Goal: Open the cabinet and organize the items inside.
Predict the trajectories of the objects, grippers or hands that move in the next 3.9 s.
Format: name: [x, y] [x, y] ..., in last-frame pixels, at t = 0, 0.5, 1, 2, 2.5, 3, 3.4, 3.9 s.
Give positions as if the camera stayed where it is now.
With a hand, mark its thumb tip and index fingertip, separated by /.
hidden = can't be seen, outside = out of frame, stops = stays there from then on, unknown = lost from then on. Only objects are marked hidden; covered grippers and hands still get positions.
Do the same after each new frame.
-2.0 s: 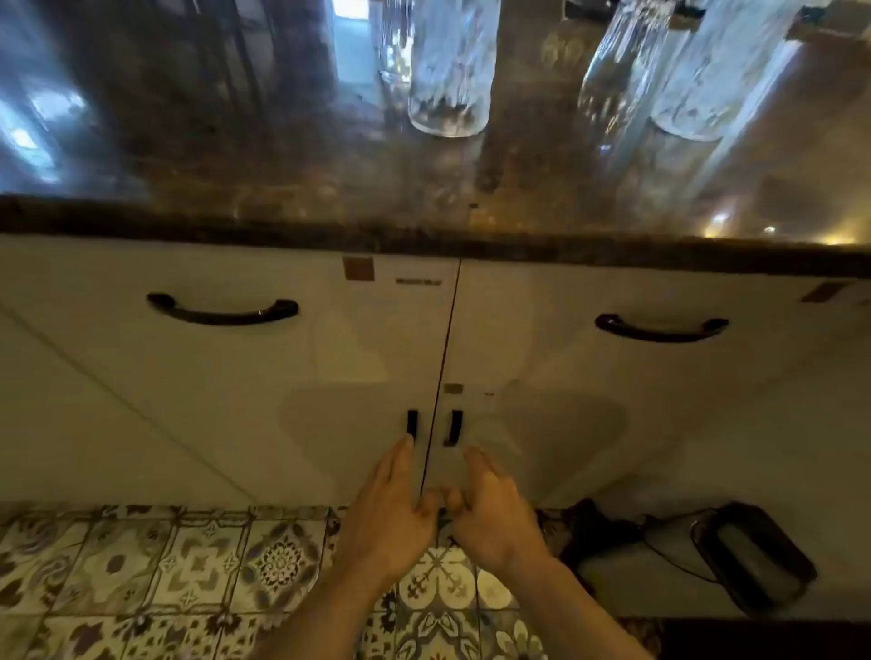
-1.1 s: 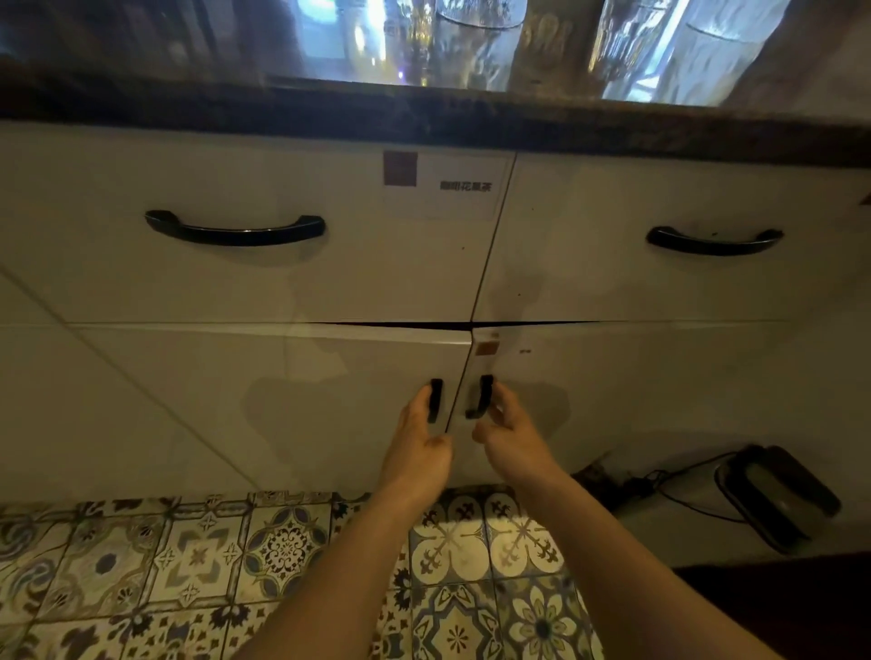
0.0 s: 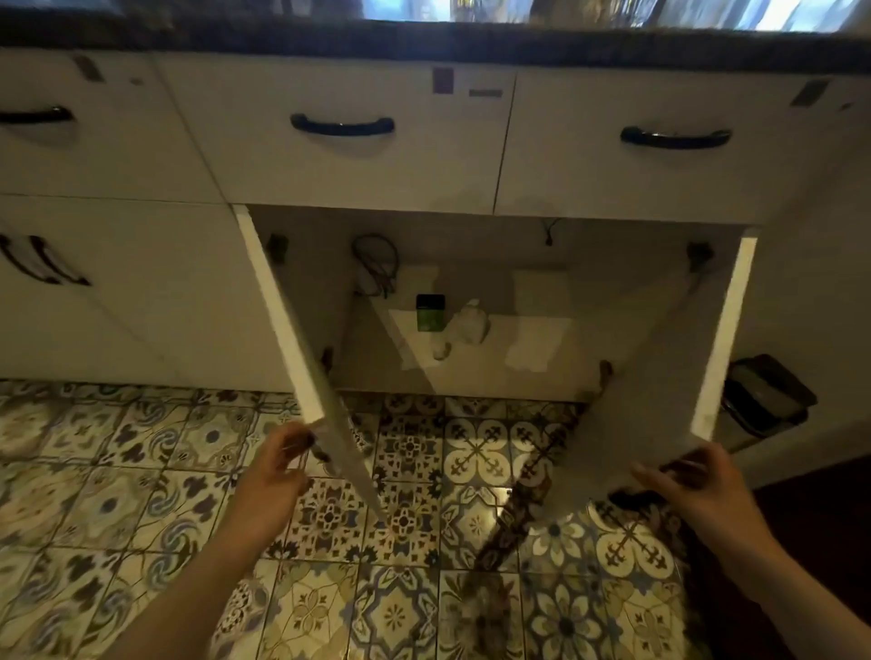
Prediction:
white cabinet door, left-hinged: [308, 365] [234, 381] [218, 393] stops
white cabinet door, right-hinged: [653, 395] [723, 407] [719, 411] [719, 411] [719, 411] hidden hidden hidden
small white bottle: [440, 348] [440, 348] [440, 348] [440, 348] [440, 348] [441, 345] [410, 342] [371, 317]
white pump bottle: [471, 323] [471, 323] [471, 323] [471, 323] [471, 323] [470, 323] [468, 327] [422, 337]
left hand: [298, 481]/[313, 426] [163, 533]/[161, 464] [420, 483]/[395, 441] [463, 376]/[450, 343] [445, 361]/[435, 335] [451, 355]/[439, 330] [419, 349]/[412, 336] [376, 323]/[369, 310]
right hand: [633, 464]/[668, 438] [742, 518]/[801, 511] [521, 482]/[544, 450] [490, 381]/[499, 352] [463, 353]/[473, 333] [464, 334]/[482, 305] [465, 335]/[477, 315] [417, 350]/[422, 328]

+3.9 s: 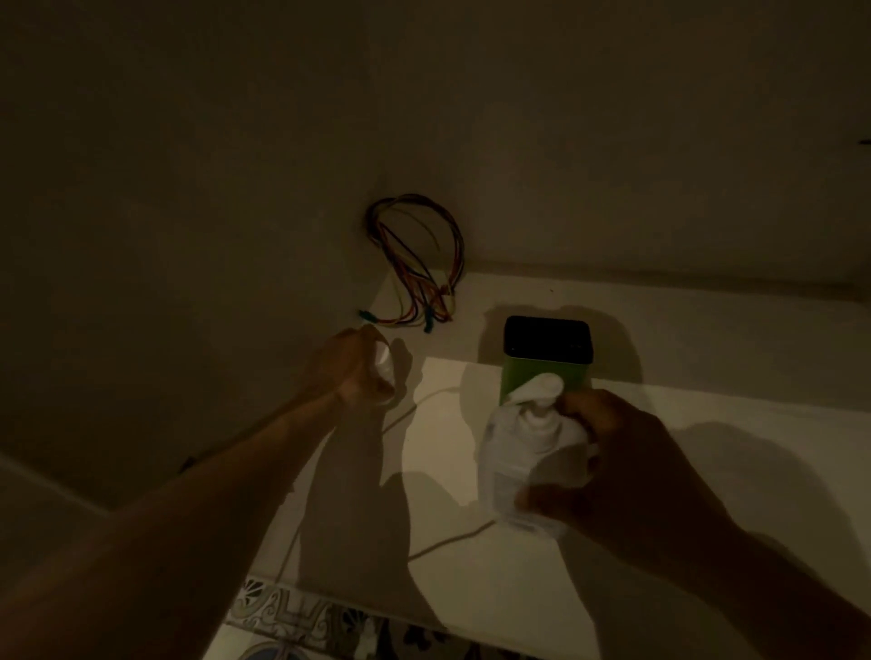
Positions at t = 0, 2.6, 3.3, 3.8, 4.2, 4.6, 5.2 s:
small white bottle: [381, 367] [355, 356] stops
white pump bottle: [535, 460] [336, 412] stops
green tin with black lid: [547, 361] [557, 365] [316, 517] [307, 503] [307, 495] [304, 487] [304, 487]
left hand: [390, 386]/[380, 350] [542, 388]/[550, 305] [307, 573]/[346, 460] [282, 528]/[322, 442] [290, 511]/[318, 426] [356, 548]/[365, 436] [622, 510]/[562, 439]
right hand: [510, 505]/[529, 420] [483, 535]/[498, 460] [522, 540]/[540, 499] [521, 551]/[542, 494] [522, 553]/[537, 472] [520, 543]/[530, 488] [650, 565]/[669, 532]

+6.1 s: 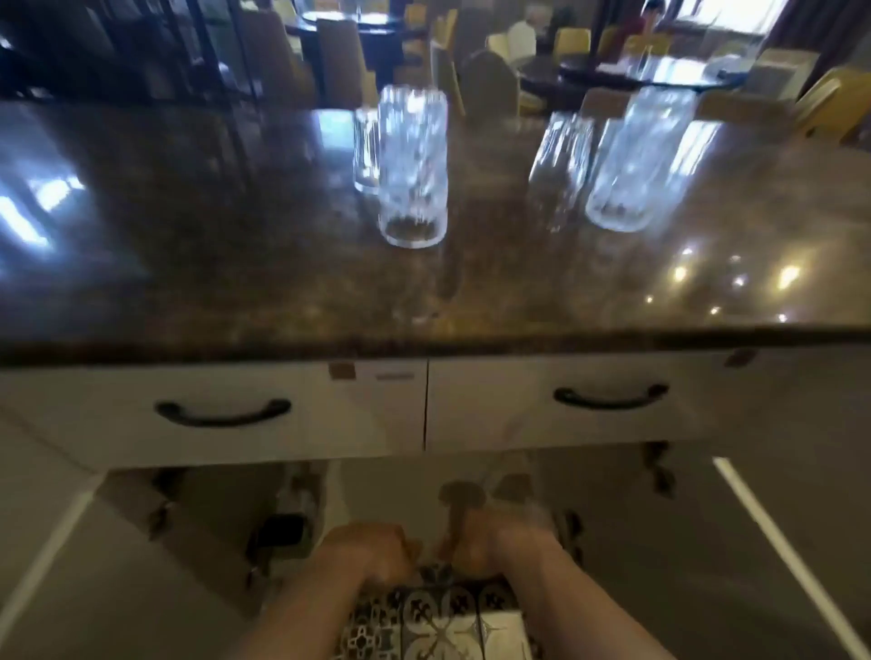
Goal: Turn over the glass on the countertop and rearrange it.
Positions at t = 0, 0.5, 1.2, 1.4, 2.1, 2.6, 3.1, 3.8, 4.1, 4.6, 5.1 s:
tall frosted glass: [412, 166] [412, 166] [412, 166] [412, 166] [439, 130] [476, 92] [478, 72] [506, 163] [521, 154] stops
tall frosted glass: [640, 159] [640, 159] [640, 159] [640, 159] [619, 185] [610, 87] [658, 100] [634, 165] [638, 169] [632, 174] [632, 174]
short clear glass: [366, 150] [366, 150] [366, 150] [366, 150] [366, 150] [366, 150] [366, 150] [366, 150] [366, 150] [366, 150] [393, 164]
left hand: [415, 561]/[401, 562] [488, 176]/[473, 196] [477, 15]/outside [452, 113]/outside [468, 123]/[436, 92] [462, 44]/[462, 106] [501, 59]/[491, 78] [556, 196]/[509, 135] [568, 185]/[519, 119] [430, 85]/[425, 32] [378, 157]/[408, 134]
right hand: [438, 542]/[457, 544] [509, 199]/[533, 225] [603, 15]/outside [583, 71]/outside [632, 149]/[614, 111] [621, 31]/[645, 106] [616, 101]/[638, 101] [597, 193]/[633, 160] [626, 198]/[644, 165] [578, 57]/[571, 40] [548, 142]/[536, 142]

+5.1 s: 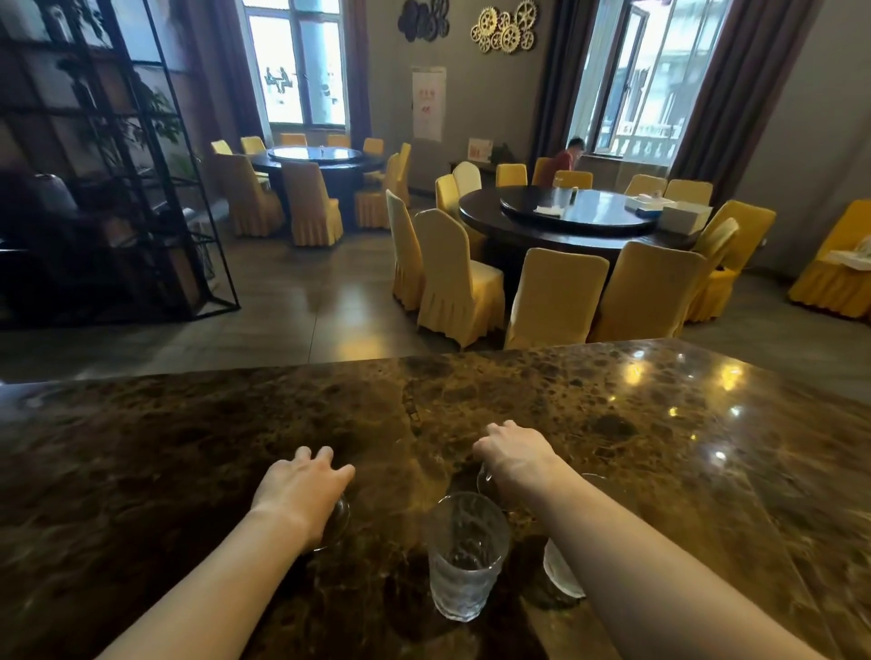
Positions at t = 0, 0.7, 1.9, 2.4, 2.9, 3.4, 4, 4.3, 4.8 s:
tall frosted glass: [465, 557] [465, 557] [465, 557] [465, 557] [477, 560] [621, 511] [620, 528] [626, 529] [612, 532]
tall frosted glass: [572, 551] [572, 551] [572, 551] [572, 551] [591, 551] [672, 639] [648, 655] [656, 659] outside
short clear glass: [328, 517] [390, 464] [428, 473] [431, 480] stops
short clear glass: [494, 476] [491, 418] [500, 460] [518, 458] [518, 458] [518, 458] [518, 458] [518, 458] [516, 465]
left hand: [311, 515]/[346, 465] [424, 469]/[366, 414] [455, 503]/[418, 434] [469, 528]/[441, 453] [523, 585]/[506, 476] [663, 522]/[632, 436] [650, 534]/[629, 452] [660, 539]/[630, 444] [465, 499]/[430, 424]
right hand: [492, 466]/[480, 452] [471, 423]/[503, 356] [506, 484]/[499, 395] [552, 502]/[558, 429] [603, 579]/[578, 485] outside/[658, 541] outside/[635, 566] outside/[627, 562] [520, 474]/[515, 423]

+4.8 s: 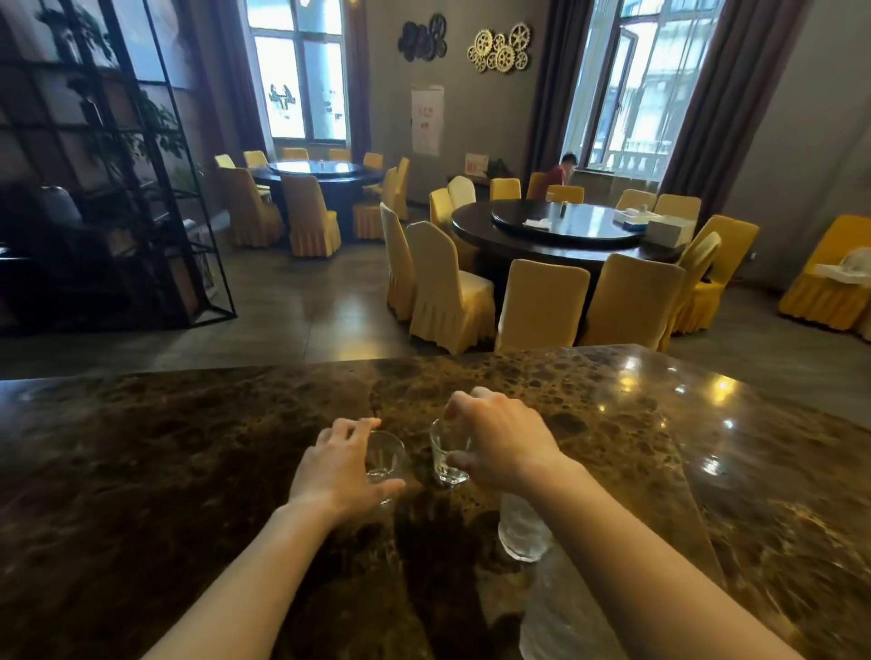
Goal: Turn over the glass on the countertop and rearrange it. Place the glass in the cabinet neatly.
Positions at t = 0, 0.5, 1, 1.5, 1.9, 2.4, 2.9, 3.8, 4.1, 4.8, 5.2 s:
tall frosted glass: [527, 517] [527, 517] [527, 517] [527, 517] [527, 517] [527, 517] [527, 517] [542, 503] [533, 496] hidden outside
tall frosted glass: [565, 619] [565, 619] [565, 619] [565, 619] [565, 619] [565, 619] [565, 619] [556, 619] [568, 642] outside outside
short clear glass: [381, 465] [379, 478] [387, 608] [394, 632] [397, 627] [395, 625] [392, 645] stops
short clear glass: [452, 450] [452, 459] [380, 511] [384, 523] [378, 522] [384, 522] stops
left hand: [405, 480]/[380, 414] [397, 502]/[378, 435] [418, 648]/[386, 530] outside/[393, 556] outside/[393, 550] outside/[391, 546] [486, 524]/[466, 458] [547, 527]/[571, 455] [541, 531]/[557, 429] unknown
right hand: [447, 454]/[446, 411] [441, 460]/[426, 425] [376, 533]/[357, 472] [372, 558]/[352, 483] [372, 556]/[347, 484] [391, 522]/[379, 463] [521, 535]/[545, 503] [537, 646]/[553, 535] outside/[567, 564] outside outside

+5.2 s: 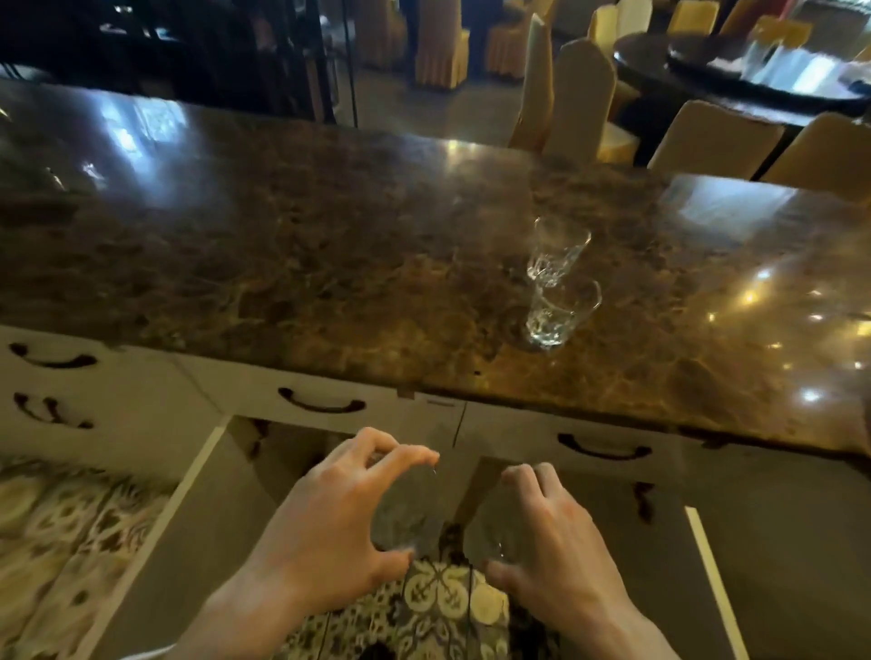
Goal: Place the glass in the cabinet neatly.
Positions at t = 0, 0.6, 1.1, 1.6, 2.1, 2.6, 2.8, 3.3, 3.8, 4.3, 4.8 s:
tall frosted glass: [404, 512] [409, 526] [423, 504] [440, 479] [444, 474] [444, 472] [442, 471] [442, 473] [443, 476] hidden hidden
tall frosted glass: [497, 525] [462, 513] [445, 477] [451, 443] [441, 434] [441, 434] [441, 434] [441, 436] [444, 444] [444, 444] hidden
left hand: [425, 561]/[445, 459] [423, 551]/[418, 498] [429, 522]/[427, 487] [445, 493]/[444, 461] [451, 489]/[441, 458] [449, 482]/[440, 454] [446, 485]/[440, 454] [446, 483]/[440, 456] [443, 470]/[437, 449] [455, 503]/[447, 476] [482, 541]/[470, 487]
right hand: [474, 561]/[494, 480] [451, 534]/[461, 495] [437, 491]/[445, 460] [442, 452]/[454, 424] [433, 445]/[443, 414] [433, 447]/[443, 416] [434, 448]/[443, 418] [431, 447]/[443, 418] [443, 438]/[452, 428] [463, 485]/[471, 477] [504, 541]/[517, 513]

